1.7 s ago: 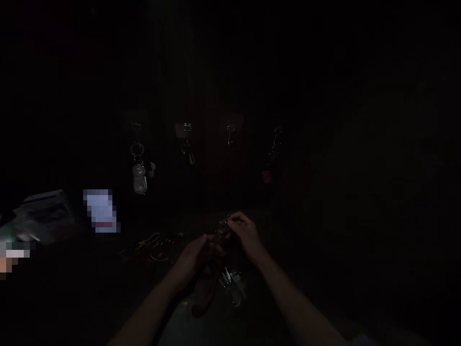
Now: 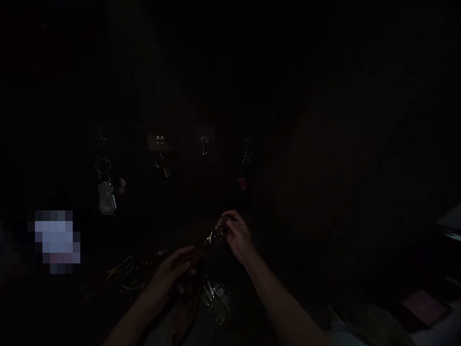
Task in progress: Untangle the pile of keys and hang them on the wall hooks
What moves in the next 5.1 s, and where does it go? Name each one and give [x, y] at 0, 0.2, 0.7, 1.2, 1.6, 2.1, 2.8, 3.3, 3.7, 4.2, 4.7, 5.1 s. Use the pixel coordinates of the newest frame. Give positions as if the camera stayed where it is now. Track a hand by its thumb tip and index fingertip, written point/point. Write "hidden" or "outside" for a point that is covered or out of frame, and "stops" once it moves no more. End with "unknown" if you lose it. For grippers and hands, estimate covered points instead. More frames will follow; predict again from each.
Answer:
keyring with metal clasp and dark keys: [220, 230] [230, 222] [248, 182] [247, 174] [245, 171] stops
small keys on a ring: [210, 238] [210, 238] [210, 238] [210, 238] [210, 238] [210, 238] [209, 239] [206, 247] [195, 250] [194, 252] [195, 250] [192, 254]
left hand: [192, 261]/[194, 248] [191, 260]/[194, 250] [184, 251]/[184, 244] [184, 250]/[186, 246] [184, 249]/[184, 246] [184, 251]/[184, 246] [185, 253]/[185, 247] [187, 256]/[190, 247] [193, 260]/[197, 249] [190, 257]/[194, 249] [187, 255]/[192, 243] [191, 254]/[192, 259]
right hand: [226, 218]/[225, 216] [233, 207]/[232, 206] [256, 161]/[256, 161] [252, 154]/[250, 153] [250, 162]/[250, 157] [245, 188]/[245, 183] [214, 248]/[210, 244] [208, 244]/[207, 245] [197, 245]/[198, 243] [198, 244]/[197, 242] [197, 244]/[197, 242] [196, 249]/[193, 248]

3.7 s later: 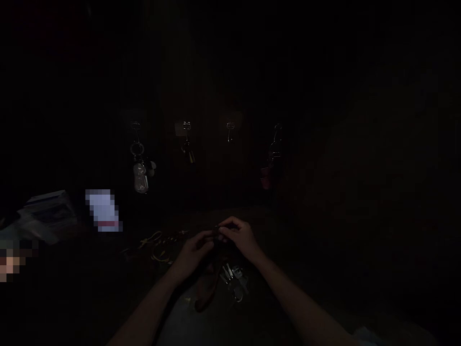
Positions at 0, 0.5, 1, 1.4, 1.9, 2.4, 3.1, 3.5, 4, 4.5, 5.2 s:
small keys on a ring: [217, 234] [215, 235] [216, 234] [214, 236] [197, 219] [180, 152] [184, 148] stops
brass key on brown strap: [207, 290] [207, 290] [207, 290] [207, 290] [207, 290] [207, 290] [207, 290] [207, 290] [207, 290] [204, 291] [194, 264]
left hand: [215, 243]/[218, 233] [212, 239]/[215, 233] [209, 237]/[213, 227] [213, 237]/[213, 241] [199, 218]/[198, 221] [179, 142]/[180, 146] [184, 140]/[185, 142] [181, 147]/[187, 143] [193, 208]/[194, 195] [219, 281]/[223, 264] [191, 244]/[200, 235]
right hand: [219, 229]/[220, 228] [219, 228]/[218, 226] [219, 228]/[218, 227] [218, 233]/[215, 232] [229, 224]/[226, 223] [229, 227]/[224, 227] [229, 226]/[224, 228] [228, 227]/[224, 228] [229, 229]/[224, 230] [228, 231]/[224, 232] [235, 264]/[231, 261]

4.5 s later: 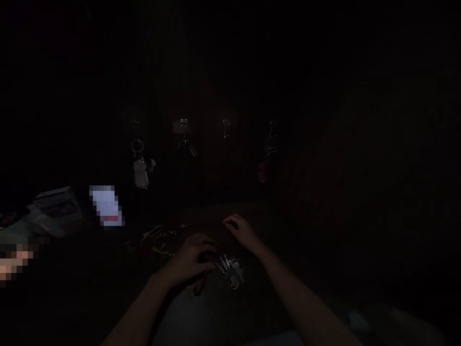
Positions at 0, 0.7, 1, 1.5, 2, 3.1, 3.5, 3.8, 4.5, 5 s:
bunch of silver keys: [234, 266] [231, 261] [221, 246] [203, 234] [214, 236] [199, 233] [184, 214] [175, 164] [180, 149] [179, 148]
brass key on brown strap: [202, 279] [192, 255] hidden hidden hidden [192, 257] stops
left hand: [216, 269]/[220, 254] [190, 237]/[199, 228] [204, 238]/[209, 231] [208, 237]/[210, 231] [212, 231]/[222, 231] [190, 221]/[195, 221] [187, 200]/[189, 198] [177, 150]/[176, 147] [187, 141]/[186, 136] [179, 160]/[172, 148]
right hand: [226, 224]/[222, 225] [232, 254]/[228, 252] [221, 231]/[218, 229] [214, 227]/[212, 222] [218, 224]/[216, 223] [235, 211]/[236, 213] stops

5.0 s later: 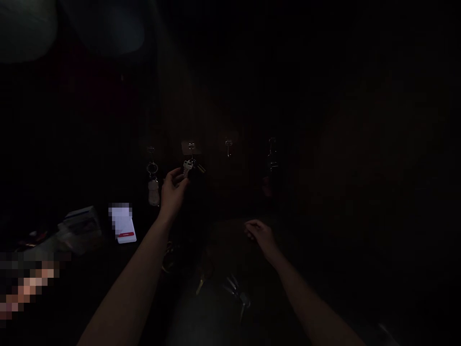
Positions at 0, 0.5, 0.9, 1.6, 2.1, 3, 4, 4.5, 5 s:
bunch of long silver keys: [238, 293] [238, 293] [243, 302] [226, 258] [214, 245] [214, 244] [209, 245] [198, 230] [200, 187]
left hand: [189, 179]/[182, 168] [222, 254]/[227, 249] [250, 320]/[254, 295] [223, 255]/[224, 250] [206, 241]/[202, 231] [206, 237]/[204, 231] [206, 235]/[208, 234] [200, 215]/[200, 215] [198, 172]/[197, 175]
right hand: [246, 224]/[247, 226] [245, 224]/[246, 226] [246, 225]/[246, 226] [246, 225]/[246, 226] [228, 233]/[227, 232] [215, 238]/[216, 241] [232, 223]/[234, 229] stops

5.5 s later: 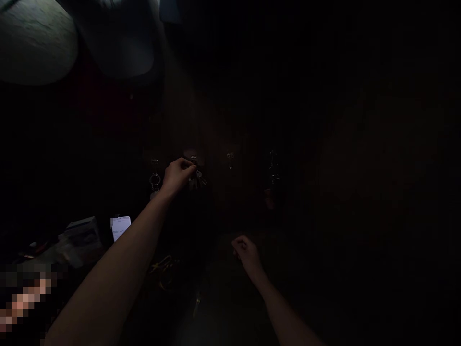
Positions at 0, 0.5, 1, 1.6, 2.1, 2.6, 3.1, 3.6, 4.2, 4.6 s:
silver key with red loop: [182, 290] [182, 290] [182, 290] [182, 290] [183, 289] [186, 288] [186, 282] [197, 270] [207, 270] [214, 268]
left hand: [195, 167]/[194, 168] [194, 167]/[196, 170] [192, 199]/[195, 185] [168, 259]/[173, 253] [175, 292]/[182, 289] [185, 292]/[185, 295] [185, 269]/[187, 272] [193, 264]/[195, 261] [203, 268]/[214, 280] [205, 278]/[212, 266]
right hand: [232, 240]/[235, 246] [233, 240]/[234, 246] [232, 242]/[234, 246] [230, 243]/[233, 247] [229, 243]/[233, 248] [229, 243]/[233, 248] [227, 246]/[230, 250] [206, 269]/[200, 265] [210, 259]/[210, 263] [221, 246]/[221, 252]

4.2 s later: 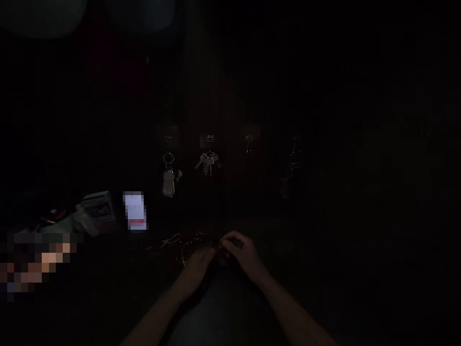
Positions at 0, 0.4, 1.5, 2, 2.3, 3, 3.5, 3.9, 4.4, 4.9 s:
silver key with red loop: [218, 250] [225, 248] [234, 249] [251, 199] [253, 173] [245, 165] [249, 163] [249, 172] stops
left hand: [215, 248]/[224, 260] [217, 257]/[223, 247] [210, 252]/[214, 245] [210, 253]/[215, 252] [210, 252]/[216, 253] [209, 253]/[216, 253] [209, 253]/[216, 254] [208, 255]/[215, 253] [172, 231]/[175, 228] [190, 250]/[191, 242]
right hand: [222, 240]/[222, 244] [234, 229]/[232, 235] [236, 230]/[237, 233] [254, 180]/[254, 182] [259, 149]/[260, 152] [243, 151]/[243, 150] [247, 159]/[251, 144] [247, 196]/[249, 187] [241, 231]/[236, 222] [215, 261]/[206, 255]

